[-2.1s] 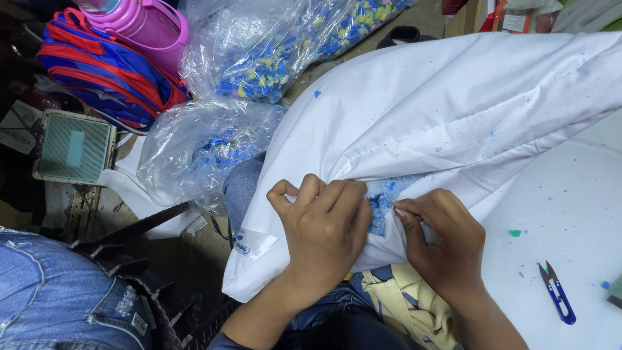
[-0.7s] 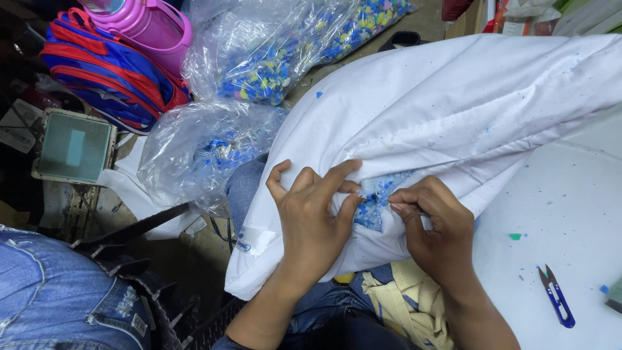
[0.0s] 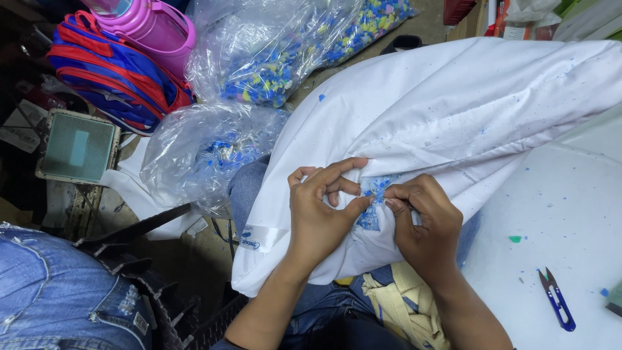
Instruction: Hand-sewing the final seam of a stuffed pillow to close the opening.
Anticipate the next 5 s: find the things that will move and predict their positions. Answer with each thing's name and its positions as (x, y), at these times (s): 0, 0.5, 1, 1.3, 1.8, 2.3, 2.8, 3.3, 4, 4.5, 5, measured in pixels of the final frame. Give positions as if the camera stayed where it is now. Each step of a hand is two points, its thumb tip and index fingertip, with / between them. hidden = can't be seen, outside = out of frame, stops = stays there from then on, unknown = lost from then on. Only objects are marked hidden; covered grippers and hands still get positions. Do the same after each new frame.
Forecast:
white stuffed pillow: (418, 150) (415, 149) (414, 151) (413, 155) (415, 159) (412, 161) (421, 164) (426, 168) (436, 190) (421, 172) (421, 174)
threaded sewing needle: (381, 198) (380, 198) (378, 198) (376, 201) (385, 203) (381, 204) (383, 194) (372, 198) hidden hidden (500, 243)
left hand: (373, 200)/(365, 166) (373, 203)/(362, 165) (371, 200)/(356, 171) (369, 207)/(365, 167) (377, 202)/(350, 168) (378, 206)/(361, 191) (381, 195)/(377, 190) (372, 191)/(369, 197) (375, 304)/(389, 321) (396, 230)/(380, 233) (373, 201)/(369, 205)
right hand: (388, 190)/(384, 197) (383, 192)/(381, 195) (395, 191)/(385, 195) (393, 193)/(382, 198) (402, 204)/(399, 209) (396, 197)/(390, 206) (407, 199)/(398, 204) (410, 208)/(413, 191) (388, 291)/(382, 267) unknown

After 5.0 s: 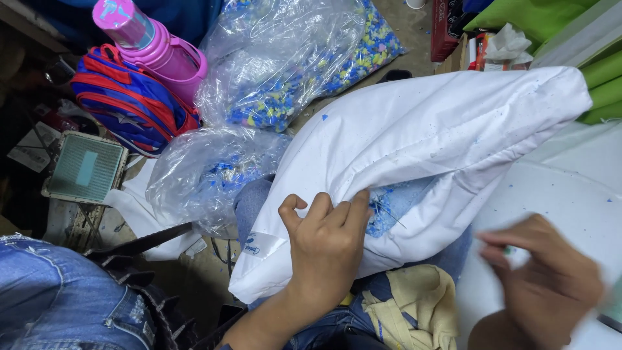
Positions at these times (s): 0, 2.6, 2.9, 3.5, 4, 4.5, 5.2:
white stuffed pillow: (404, 170) (411, 172) (414, 171) (413, 167) (418, 164) (416, 161) (413, 161)
threaded sewing needle: (478, 236) hidden (506, 235) (459, 236) (410, 238) (398, 235) (395, 215)
left hand: (366, 196)/(362, 199) (403, 223)/(385, 221) (409, 246)/(377, 224) (399, 215)/(384, 217) (398, 216)/(385, 216) (380, 213)/(377, 226) (380, 213)/(376, 226)

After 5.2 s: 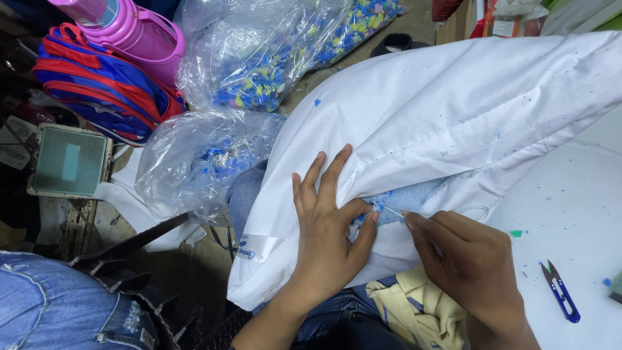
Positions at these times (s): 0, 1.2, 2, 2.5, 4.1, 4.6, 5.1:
white stuffed pillow: (413, 153) (409, 152) (411, 158) (411, 157) (410, 169) stops
threaded sewing needle: (394, 211) (390, 211) (388, 218) (380, 216) hidden hidden hidden
left hand: (376, 213)/(372, 225) (356, 195)/(358, 199) (369, 210)/(364, 217) (367, 208)/(367, 217) (369, 216)/(369, 227) (377, 216)/(374, 226) (352, 245)/(354, 246)
right hand: (418, 224)/(409, 222) (426, 209)/(401, 207) (404, 221)/(399, 213) (387, 215)/(392, 215) unknown

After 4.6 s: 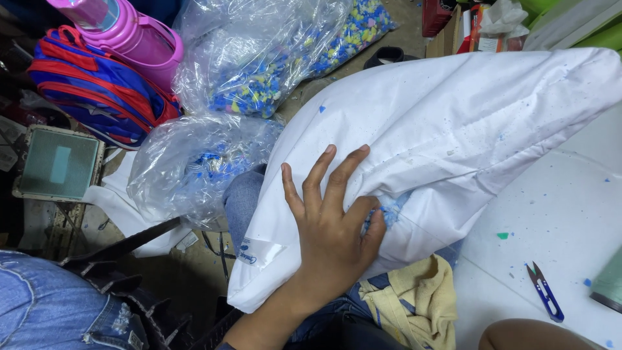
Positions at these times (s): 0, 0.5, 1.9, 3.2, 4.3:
white stuffed pillow: (410, 161) (408, 160) (407, 153) (398, 151) (406, 157)
threaded sewing needle: hidden hidden (409, 227) (388, 213) (389, 223)
left hand: (377, 205)/(374, 215) (352, 235)/(354, 237) (389, 217)/(367, 225) (350, 184)/(357, 206) (367, 207)/(361, 224)

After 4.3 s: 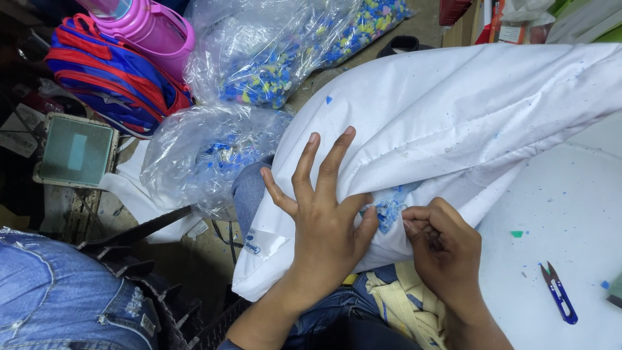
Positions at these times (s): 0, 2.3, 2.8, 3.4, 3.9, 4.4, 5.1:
threaded sewing needle: (398, 218) hidden hidden (434, 239) (403, 202) (398, 218) (391, 208)
left hand: (376, 201)/(370, 218) (366, 202)/(371, 211) (376, 212)/(370, 235) (407, 248)/(379, 217) (383, 239)/(351, 240) (364, 218)/(356, 229) (365, 214)/(359, 224)

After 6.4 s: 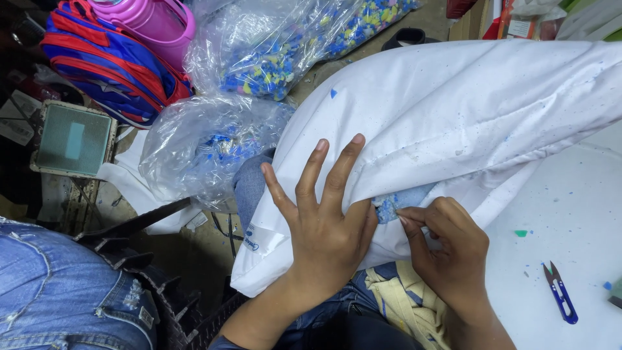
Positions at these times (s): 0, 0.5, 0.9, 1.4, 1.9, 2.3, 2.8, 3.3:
white stuffed pillow: (418, 148) (417, 148) (418, 149) (421, 148) (422, 145) (417, 142) (418, 143) (433, 160)
threaded sewing needle: (393, 212) (389, 212) (385, 210) (384, 202) (384, 199) (382, 194) (380, 198) (388, 222)
left hand: (364, 192)/(357, 224) (370, 194)/(359, 225) (374, 199)/(363, 216) (376, 198)/(362, 193) (374, 192)/(365, 186) (368, 187)/(371, 187) (362, 183)/(366, 187) (362, 227)/(376, 224)
right hand: (408, 214)/(398, 211) (401, 210)/(394, 209) (392, 207)/(389, 210) (397, 199)/(390, 199) (396, 195)/(390, 196) (394, 189)/(388, 193) (390, 193)/(388, 195) (396, 220)/(400, 212)

